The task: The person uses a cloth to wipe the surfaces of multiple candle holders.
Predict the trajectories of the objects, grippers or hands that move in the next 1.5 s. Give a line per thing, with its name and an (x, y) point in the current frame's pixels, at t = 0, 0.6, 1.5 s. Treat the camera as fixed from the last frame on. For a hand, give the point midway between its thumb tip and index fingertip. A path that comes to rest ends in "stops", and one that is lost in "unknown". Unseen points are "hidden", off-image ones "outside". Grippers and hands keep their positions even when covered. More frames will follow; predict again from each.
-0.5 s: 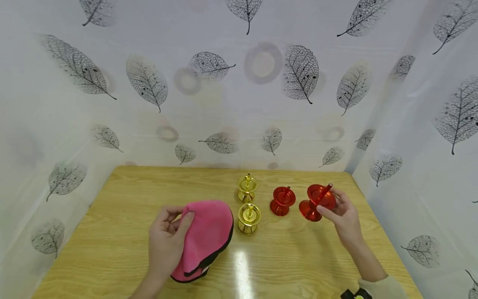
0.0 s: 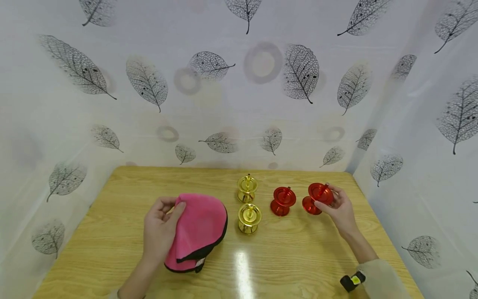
pink cloth with black trim: (198, 231) (198, 222) (199, 211)
left hand: (182, 202) (184, 193) (183, 185)

